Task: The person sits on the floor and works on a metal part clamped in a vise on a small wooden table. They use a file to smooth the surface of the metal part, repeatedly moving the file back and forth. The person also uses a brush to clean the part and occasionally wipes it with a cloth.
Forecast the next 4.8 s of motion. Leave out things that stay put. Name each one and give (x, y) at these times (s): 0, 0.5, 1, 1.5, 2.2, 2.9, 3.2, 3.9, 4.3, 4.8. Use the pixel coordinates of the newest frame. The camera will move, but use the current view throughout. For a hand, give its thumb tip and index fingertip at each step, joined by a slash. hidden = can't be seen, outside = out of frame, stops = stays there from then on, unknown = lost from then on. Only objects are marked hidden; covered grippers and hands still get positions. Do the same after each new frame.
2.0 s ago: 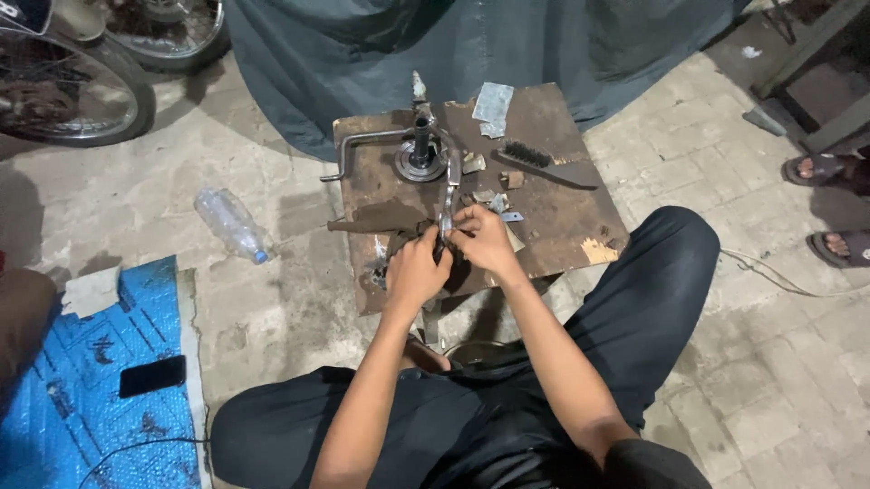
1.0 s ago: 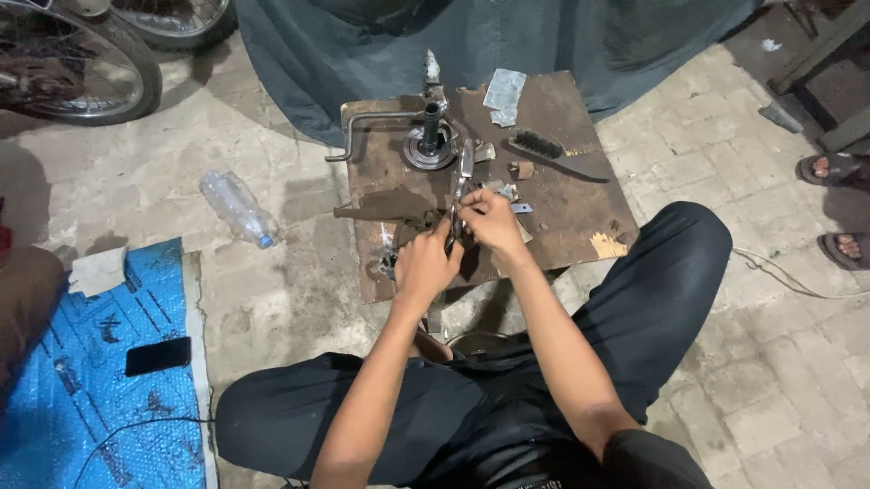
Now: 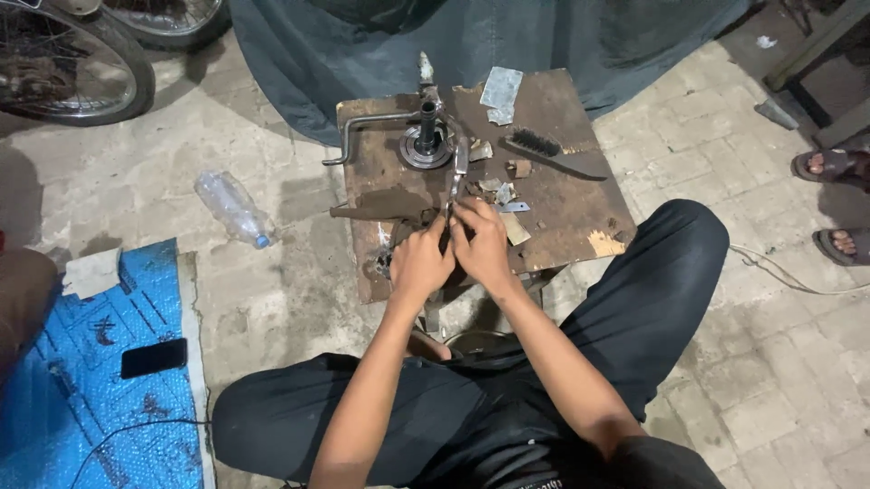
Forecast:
left hand: (449, 242)/(443, 222) (450, 243)/(442, 220) (444, 240)/(438, 218) (445, 238)/(439, 206) (443, 239)/(442, 200) (441, 240)/(440, 203) (441, 238)/(442, 207) stops
right hand: (453, 221)/(451, 207) (452, 224)/(451, 207) (448, 222)/(448, 199) (444, 224)/(447, 199) (442, 227)/(449, 197) (439, 229)/(449, 205) (441, 228)/(450, 206) (436, 227)/(450, 206) stops

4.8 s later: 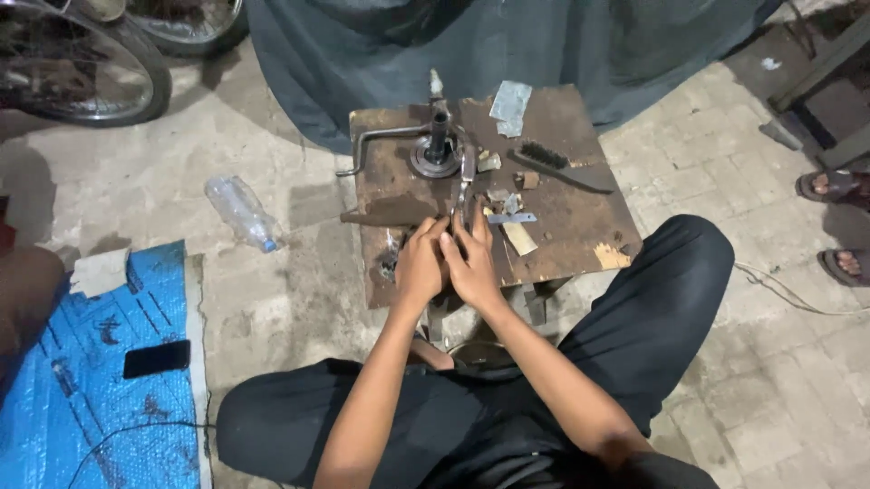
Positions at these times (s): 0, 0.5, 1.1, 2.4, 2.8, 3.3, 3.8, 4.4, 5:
right hand: (441, 234)/(453, 210) (444, 233)/(450, 213) (441, 231)/(455, 207) (442, 234)/(454, 211) (459, 232)/(461, 206) (447, 237)/(456, 215) (441, 225)/(453, 209) (453, 214)/(457, 213) (442, 225)/(452, 221)

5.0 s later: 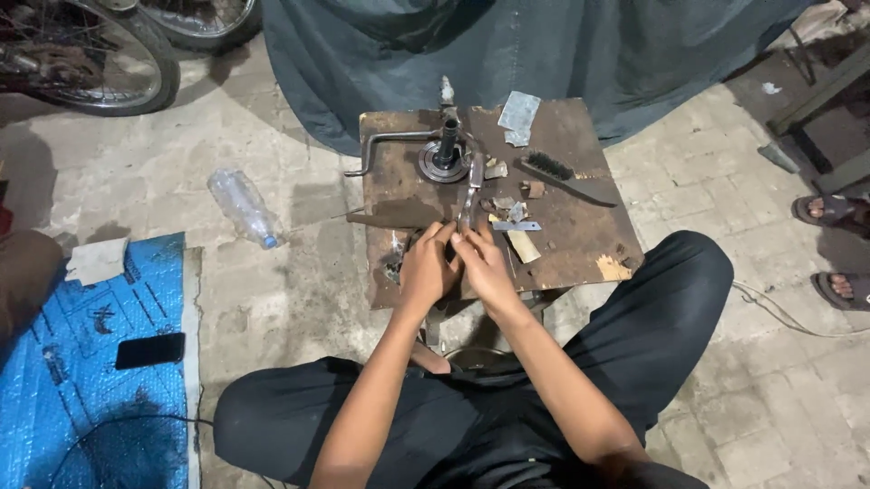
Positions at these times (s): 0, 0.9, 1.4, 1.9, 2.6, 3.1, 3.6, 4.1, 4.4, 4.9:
right hand: (451, 230)/(460, 227) (453, 237)/(463, 216) (462, 234)/(460, 217) (465, 225)/(462, 222) (465, 226)/(464, 225) (466, 224)/(464, 223) (462, 239)/(461, 238) (473, 233)/(472, 231) (473, 239)/(467, 236) (466, 248)/(462, 245)

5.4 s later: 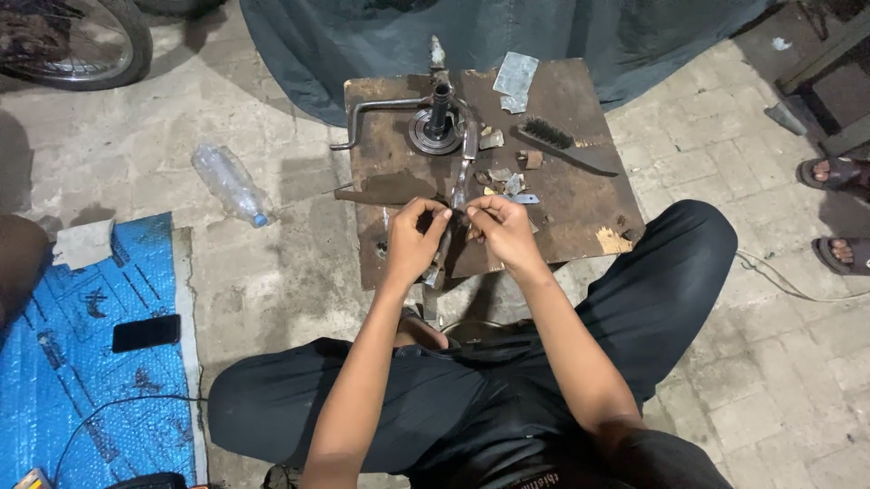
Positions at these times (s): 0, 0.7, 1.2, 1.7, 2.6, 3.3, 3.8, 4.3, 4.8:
thin metal wire: (464, 211) (467, 204) (480, 200) (475, 196) (455, 196) stops
left hand: (446, 212)/(446, 214) (435, 212)/(447, 203) (433, 207)/(439, 171) (441, 216)/(443, 196) (448, 218)/(448, 199) stops
right hand: (472, 211)/(466, 209) (476, 207)/(472, 205) (482, 204)/(480, 199) (480, 201)/(482, 195) (458, 201)/(458, 201) stops

